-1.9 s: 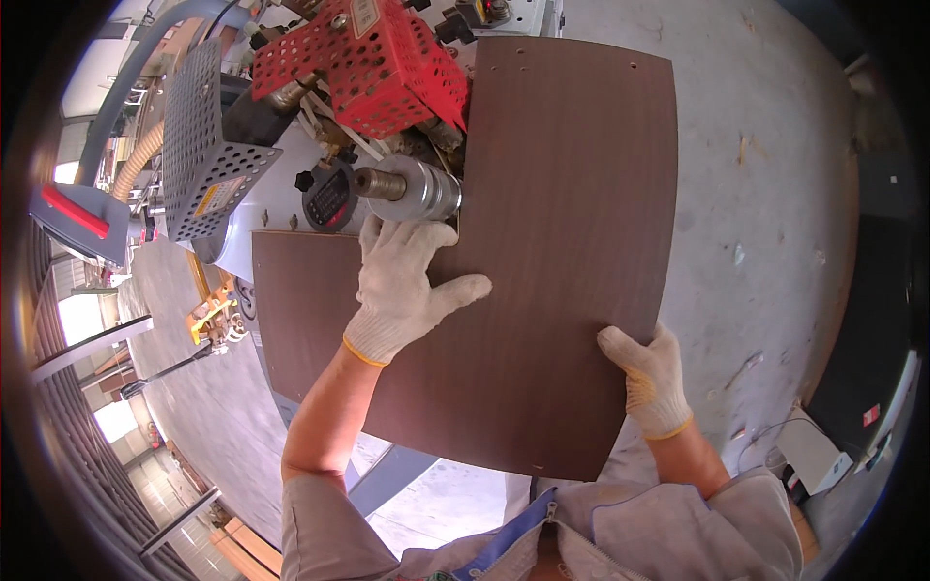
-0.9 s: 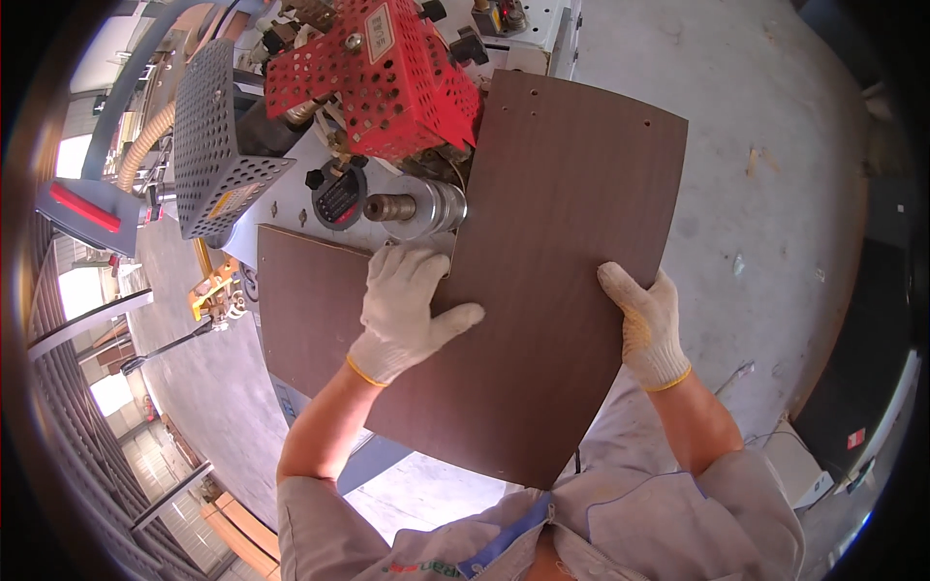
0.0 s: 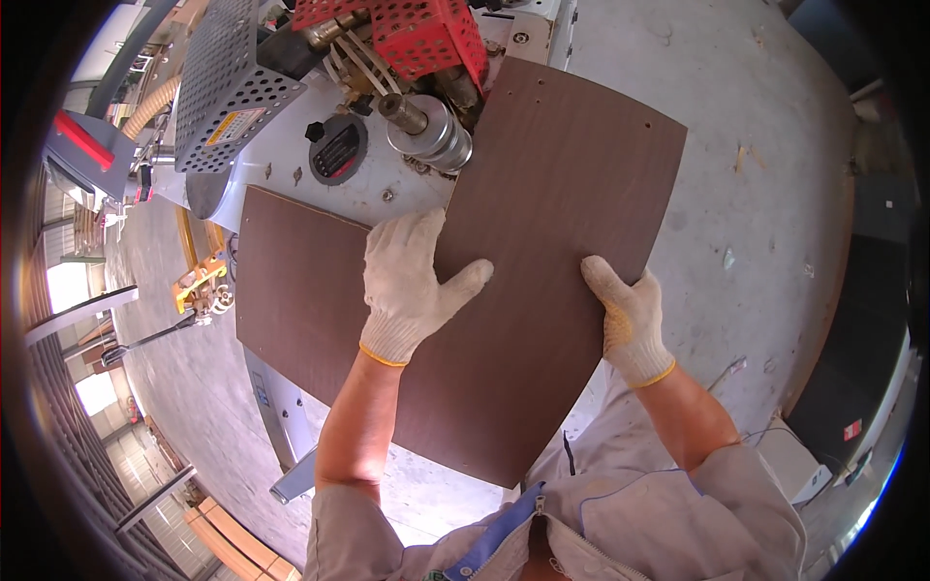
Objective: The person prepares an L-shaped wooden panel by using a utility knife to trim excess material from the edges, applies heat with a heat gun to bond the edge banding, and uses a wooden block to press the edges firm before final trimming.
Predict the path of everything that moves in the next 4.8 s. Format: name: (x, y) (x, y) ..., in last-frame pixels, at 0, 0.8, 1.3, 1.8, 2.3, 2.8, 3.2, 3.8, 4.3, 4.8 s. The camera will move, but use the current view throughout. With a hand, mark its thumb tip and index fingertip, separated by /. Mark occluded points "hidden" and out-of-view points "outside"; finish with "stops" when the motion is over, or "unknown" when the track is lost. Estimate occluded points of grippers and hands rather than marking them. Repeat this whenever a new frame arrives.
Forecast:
L-shaped brown wooden panel: (487, 308) (495, 315) (499, 310) (495, 327) (487, 344) (482, 359) (477, 375) (469, 405) (435, 414) (466, 427)
left hand: (478, 267)/(439, 213) (488, 291)/(442, 237) (489, 296)/(442, 253) (487, 318)/(437, 275) (480, 335)/(433, 288) (476, 350)/(426, 310) (477, 360)/(423, 322) (433, 386)/(361, 373) (462, 496)/(481, 479) (467, 511)/(497, 498)
right hand: (588, 257)/(587, 243) (615, 162)/(610, 163) (610, 167)/(603, 166) (607, 193)/(599, 189) (606, 213)/(596, 202) (602, 232)/(593, 217) (598, 246)/(585, 241) (564, 215)/(592, 223) (491, 257)/(450, 205) (528, 311)/(509, 239)

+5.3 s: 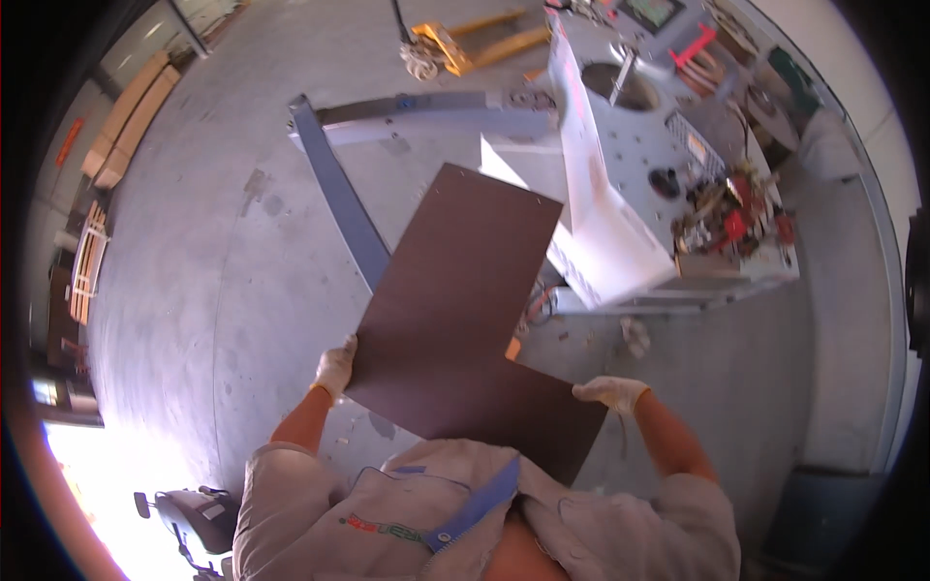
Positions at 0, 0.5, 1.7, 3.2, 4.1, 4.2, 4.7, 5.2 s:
L-shaped brown wooden panel: (458, 356) (471, 401) outside outside outside outside outside outside
left hand: (347, 351)/(342, 352) (362, 344)/(356, 368) (530, 535)/(507, 512) outside outside outside outside outside
right hand: (574, 385)/(570, 392) (557, 467)/(560, 457) outside outside outside outside outside outside

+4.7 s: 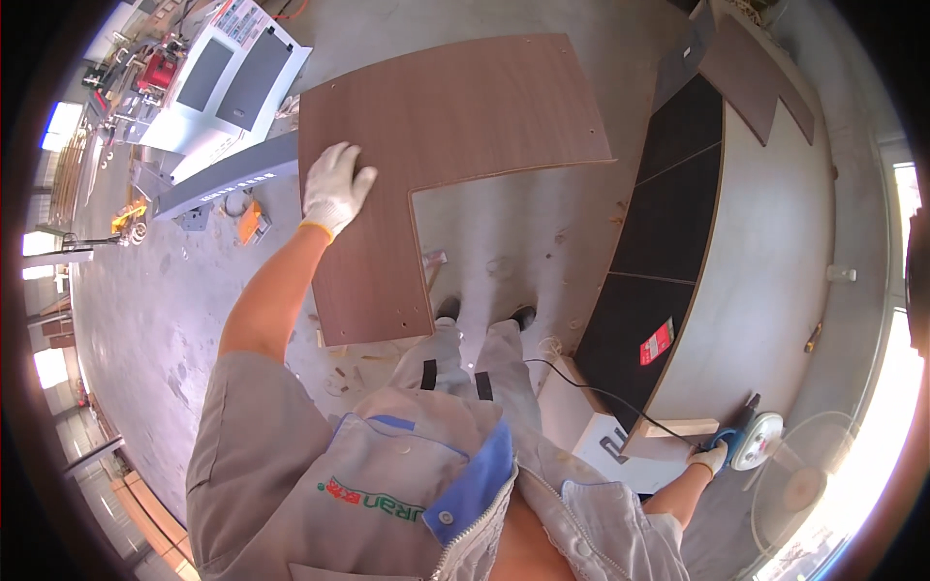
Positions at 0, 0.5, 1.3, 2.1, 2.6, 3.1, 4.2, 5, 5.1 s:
L-shaped brown wooden panel: (400, 157) (398, 138) (385, 147) (386, 149) (362, 150) (400, 150) stops
blue heat gun: (737, 433) (653, 372) (504, 259) (494, 250) (480, 239) (517, 250) stops
left hand: (366, 172)/(352, 151) (415, 183)/(407, 145) (405, 191)/(421, 164) (403, 202)/(416, 167) (389, 191)/(405, 162) (416, 190)/(430, 160) stops
right hand: (728, 436)/(722, 434) (615, 392)/(632, 384) (501, 305)/(518, 313) (488, 298)/(513, 299) (485, 286)/(506, 290) (510, 284)/(534, 291) stops

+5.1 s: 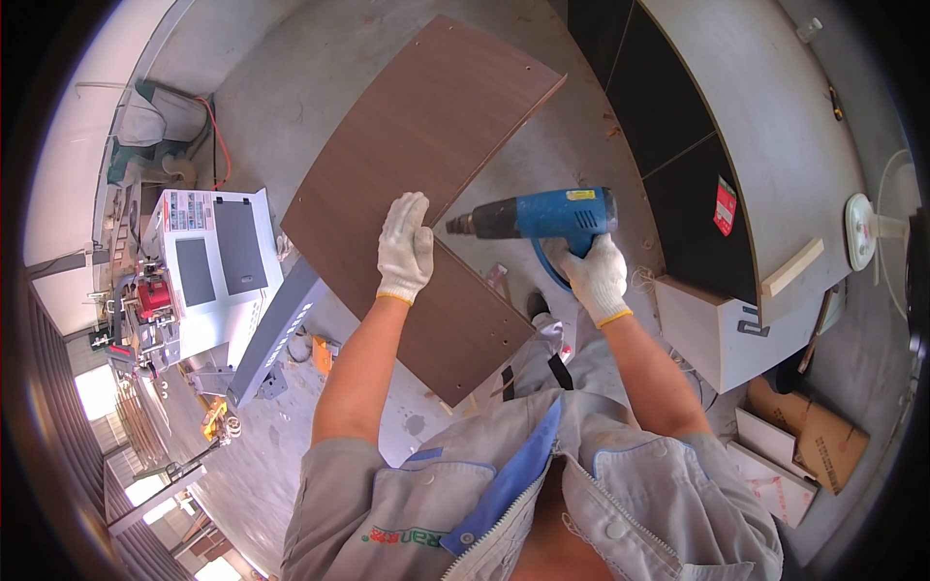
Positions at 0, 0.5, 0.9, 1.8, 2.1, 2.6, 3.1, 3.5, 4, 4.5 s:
left hand: (428, 226)/(424, 201) (428, 224)/(426, 200) (427, 225)/(426, 201) (420, 226)/(423, 199) (420, 225)/(424, 200) (421, 227)/(424, 201) (461, 250)/(442, 206) (455, 242)/(438, 200) (438, 240)/(419, 201) (435, 242)/(415, 203)

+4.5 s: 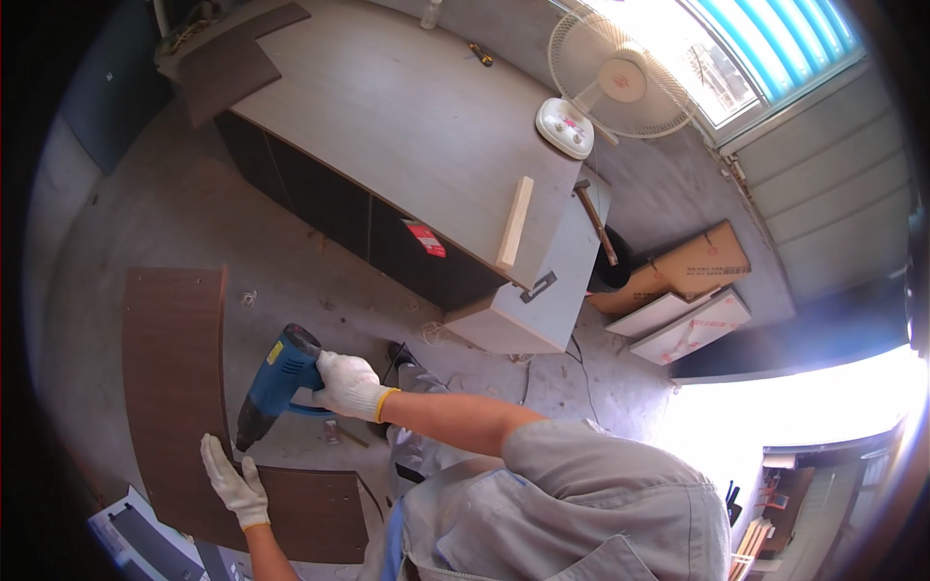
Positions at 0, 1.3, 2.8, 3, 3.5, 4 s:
blue heat gun: (276, 381) (283, 370) (286, 376) (296, 363) (519, 189) (535, 167)
left hand: (245, 457)/(211, 437) (221, 460)/(200, 439) (217, 461)/(198, 442) (213, 461)/(196, 444) (213, 463)/(196, 448) (218, 457)/(195, 442)
right hand: (320, 393)/(325, 371) (314, 379)/(326, 357) (311, 389)/(326, 359) (321, 379)/(341, 345) (523, 217)/(527, 226) (506, 228)/(526, 219)

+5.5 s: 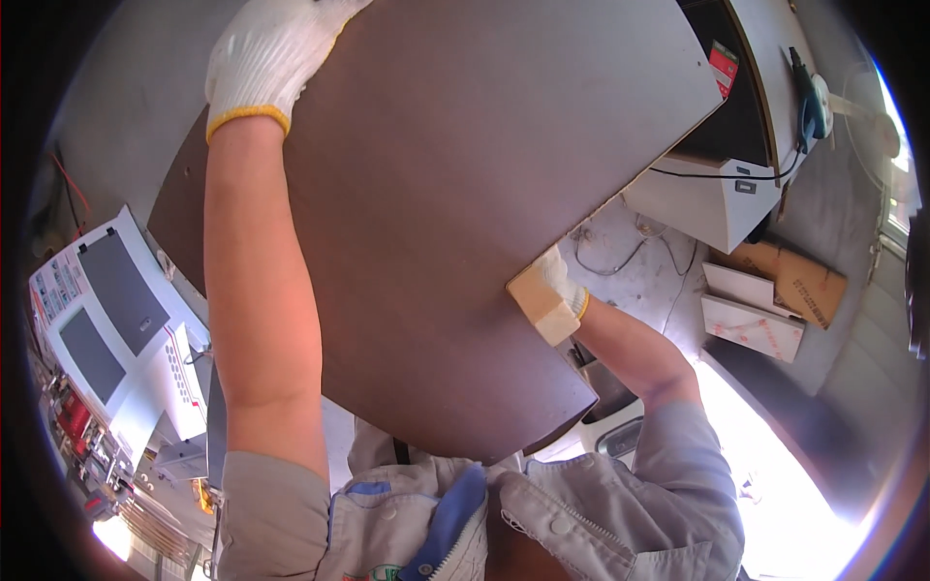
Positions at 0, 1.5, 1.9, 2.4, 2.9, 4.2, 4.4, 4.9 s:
L-shaped brown wooden panel: (443, 225) (447, 233) (441, 235) (408, 235) (377, 170) (368, 161) stops
pale wooden block: (542, 301) (549, 305) (536, 304) (485, 304) (423, 277) stops
left hand: outside/(305, 19) outside/(303, 28) outside/(295, 39) (322, 4)/(260, 42) (314, 23)/(284, 36) (318, 28)/(264, 42) (317, 25)/(270, 45) (319, 25)/(270, 38)
right hand: (507, 227)/(486, 213) (515, 230)/(491, 218) (497, 234)/(486, 222) (453, 256)/(453, 248) (432, 276)/(434, 265) stops

